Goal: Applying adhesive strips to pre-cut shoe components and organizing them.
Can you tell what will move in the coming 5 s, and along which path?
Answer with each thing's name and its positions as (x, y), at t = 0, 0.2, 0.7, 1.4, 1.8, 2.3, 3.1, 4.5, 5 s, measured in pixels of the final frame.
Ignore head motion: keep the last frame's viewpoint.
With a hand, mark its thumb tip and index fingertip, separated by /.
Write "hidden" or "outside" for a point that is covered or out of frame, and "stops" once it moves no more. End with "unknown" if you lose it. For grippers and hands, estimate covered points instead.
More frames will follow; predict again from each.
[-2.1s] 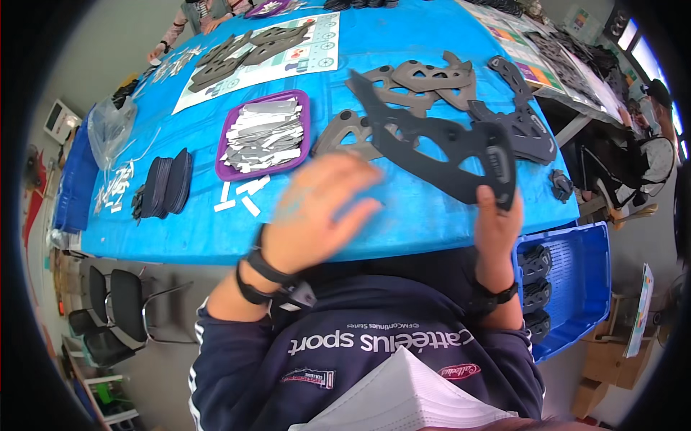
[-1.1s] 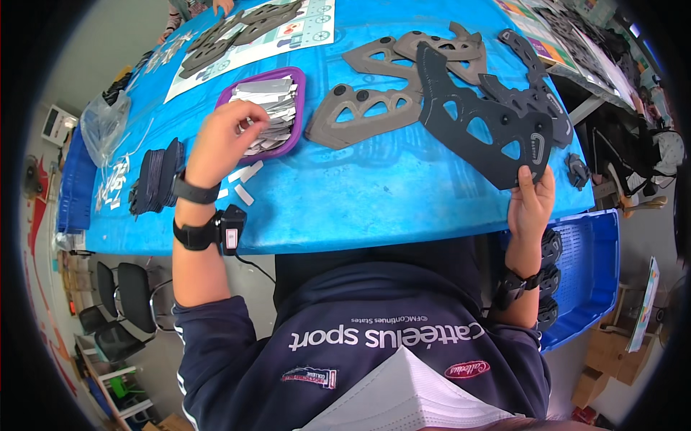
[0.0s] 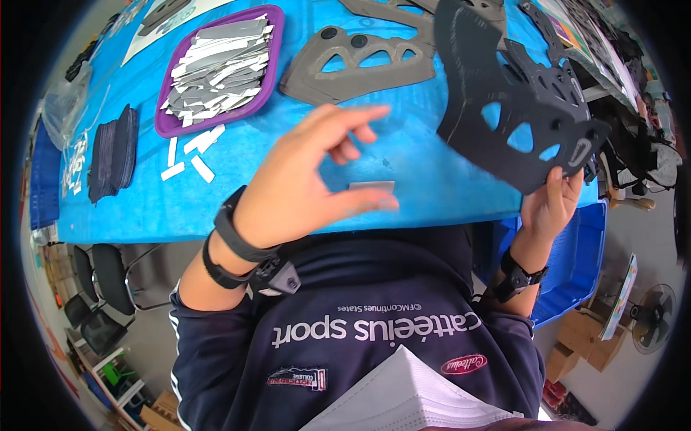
black shoe panel with cutouts and gray back: (513, 149) (450, 207) (423, 189) (419, 184) (418, 187) (416, 184) (390, 162) (554, 122) (539, 118)
left hand: (385, 196)/(382, 137) (354, 210)/(344, 192) (350, 201)/(326, 203) (345, 202)/(328, 198) (348, 199)/(332, 195) (349, 201)/(332, 195) (324, 155)/(290, 100) (222, 62)/(224, 52) (201, 60)/(194, 45)
right hand: (554, 168)/(566, 143) (530, 185)/(542, 147) (479, 166)/(491, 142) (475, 162)/(490, 134) (476, 165)/(491, 138) (467, 171)/(494, 146) (465, 169)/(485, 165) (572, 199)/(588, 209) (563, 201)/(580, 212)

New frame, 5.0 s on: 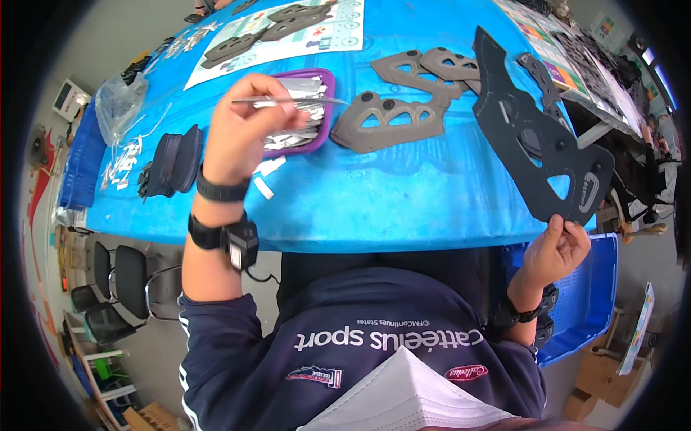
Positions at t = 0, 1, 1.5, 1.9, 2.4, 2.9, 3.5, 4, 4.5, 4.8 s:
black shoe panel with cutouts and gray back: (524, 154) (351, 221) (350, 238) (366, 228) (373, 227) (370, 227) (375, 235) (369, 223) (368, 216) (382, 214)
long gray and white strip: (292, 101) (353, 210) (353, 210) (353, 210) (353, 210) (353, 210) (353, 210) (353, 210) (367, 206) (378, 204)
left hand: (287, 104)/(281, 93) (317, 212)/(308, 207) (317, 248)/(301, 238) (325, 237)/(314, 229) (331, 240)/(319, 231) (325, 236)/(318, 226) (332, 231)/(323, 222) (328, 228)/(322, 218) (327, 221)/(319, 214) (351, 214)/(330, 180)
right hand: (551, 219)/(567, 225) (430, 200)/(441, 191) (422, 214)/(440, 206) (440, 212)/(453, 212) stops

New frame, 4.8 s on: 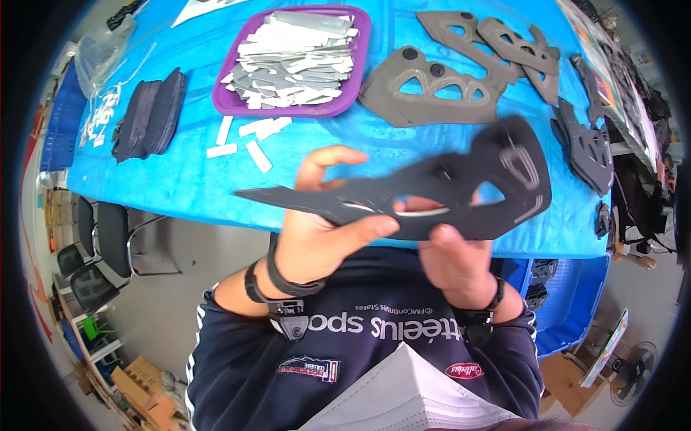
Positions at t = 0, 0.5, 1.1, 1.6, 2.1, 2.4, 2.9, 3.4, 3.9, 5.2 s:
black shoe panel with cutouts and gray back: (419, 219) (575, 222) (434, 181) (434, 169) (434, 169) (434, 169) (434, 169) (434, 169) (434, 169) (488, 209)
short gray and white strip: (356, 206) (424, 199) (478, 194) (468, 197) hidden hidden hidden hidden hidden hidden
long gray and white strip: (421, 212) (424, 195) (426, 181) (412, 180) hidden hidden hidden hidden hidden hidden
oblong fabric lining with white back: hidden hidden (160, 104) (100, 112) (416, 188) (425, 195) (426, 200) (425, 199) (423, 195) (504, 225)
left hand: (382, 218)/(358, 165) (249, 163)/(275, 113) (174, 111)/(163, 105) (115, 133)/(96, 93) (392, 229)/(330, 120) (375, 209)/(390, 182) (379, 220)/(397, 191) (381, 219)/(393, 195) (382, 212)/(392, 191) (385, 266)/(390, 297)
right hand: (448, 236)/(444, 188) (563, 220)/(574, 204) (475, 215)/(503, 170) (456, 232)/(496, 167) (466, 238)/(473, 221) (474, 228)/(472, 213) (478, 230)/(475, 212) (473, 231)/(475, 210) (470, 229)/(471, 204) (503, 250)/(517, 217)

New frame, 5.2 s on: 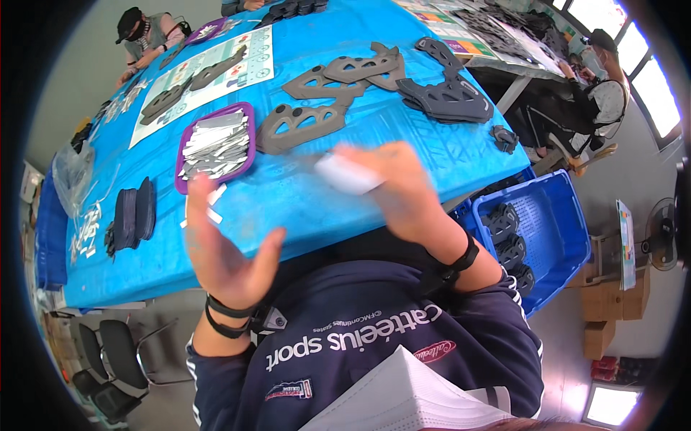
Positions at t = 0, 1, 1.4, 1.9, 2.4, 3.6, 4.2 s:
black shoe panel with cutouts and gray back: (324, 167) (442, 93) (443, 99) stops
black shoe panel with cutouts and gray back: (304, 127) (304, 127) (305, 128) (315, 151) (377, 130) (353, 188) (349, 201)
left hand: (280, 226)/(245, 198) (314, 134)/(317, 122) (315, 142)/(312, 124) (282, 165)/(292, 139) (207, 150)/(207, 141) (307, 216)/(297, 189) (306, 218)/(295, 219)
right hand: (366, 190)/(348, 161) (465, 103)/(473, 89) (469, 102)/(502, 97) (368, 166)/(357, 153) (408, 154)/(413, 134) (411, 158)/(418, 118) (391, 159)/(388, 155)

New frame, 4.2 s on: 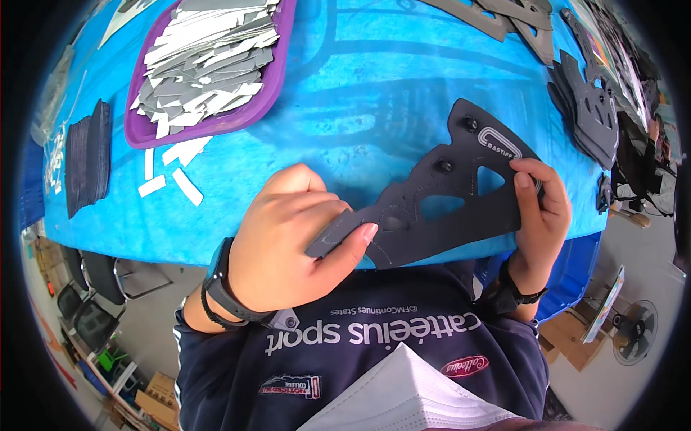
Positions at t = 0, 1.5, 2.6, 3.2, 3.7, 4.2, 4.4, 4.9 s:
black shoe panel with cutouts and gray back: (441, 226) (446, 213) (535, 88) (530, 87) (473, 135) (361, 256) (363, 252) (361, 248)
short gray and white strip: (391, 225) (388, 216) hidden hidden (424, 81) (299, 259) (303, 256) (301, 250)
long gray and white strip: hidden hidden hidden outside (364, 232) stops
left hand: (361, 229)/(341, 228) (355, 223)/(339, 218) (214, 25)/(218, 13) outside (415, 229)/(423, 175) (285, 264)/(279, 261) (294, 261)/(286, 254) (287, 254)/(282, 244)
right hand: (515, 174)/(512, 163) (508, 203)/(540, 175) (557, 153)/(560, 144) (561, 158)/(561, 149) (551, 191)/(554, 168) (467, 210)/(481, 210) (465, 216)/(481, 215) (469, 216)/(479, 213)

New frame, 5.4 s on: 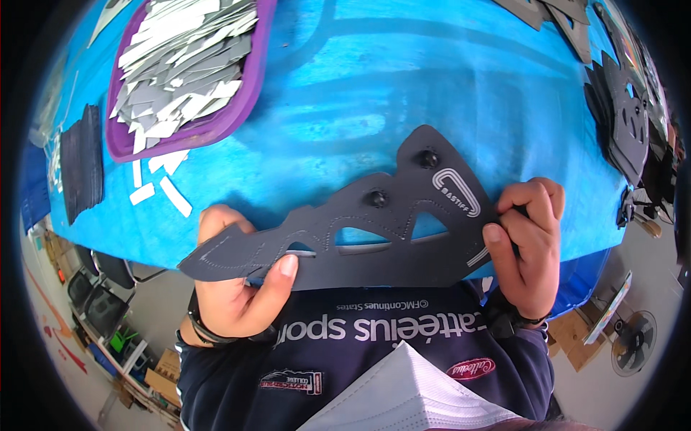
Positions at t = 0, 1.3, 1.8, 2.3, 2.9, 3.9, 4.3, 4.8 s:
black shoe panel with cutouts and gray back: (362, 259) (359, 250) (368, 237) (393, 238) (485, 243) (408, 184) (416, 171) (416, 171)
short gray and white strip: (300, 253) (301, 243) (284, 255) (294, 296) hidden (477, 222) (499, 273) hidden
long gray and white strip: (363, 249) (361, 242) (367, 245) (396, 280) hidden (388, 198) (383, 262) hidden
oblong fabric lining with white back: hidden hidden hidden hidden hidden (93, 149) (106, 297) (446, 227)
left hand: (284, 260)/(279, 244) (289, 249)/(282, 236) (304, 258)/(283, 241) (331, 296)/(309, 239) (254, 274)/(294, 277) (88, 170)/(86, 166) (160, 324)/(124, 287) (343, 261)/(344, 237)
right hand: (486, 230)/(500, 230) (474, 228)/(493, 231) (492, 233)/(510, 234) (416, 287)/(412, 287) (535, 267)/(528, 243) (500, 228)/(510, 212) (394, 307)/(403, 298) (508, 233)/(536, 217)

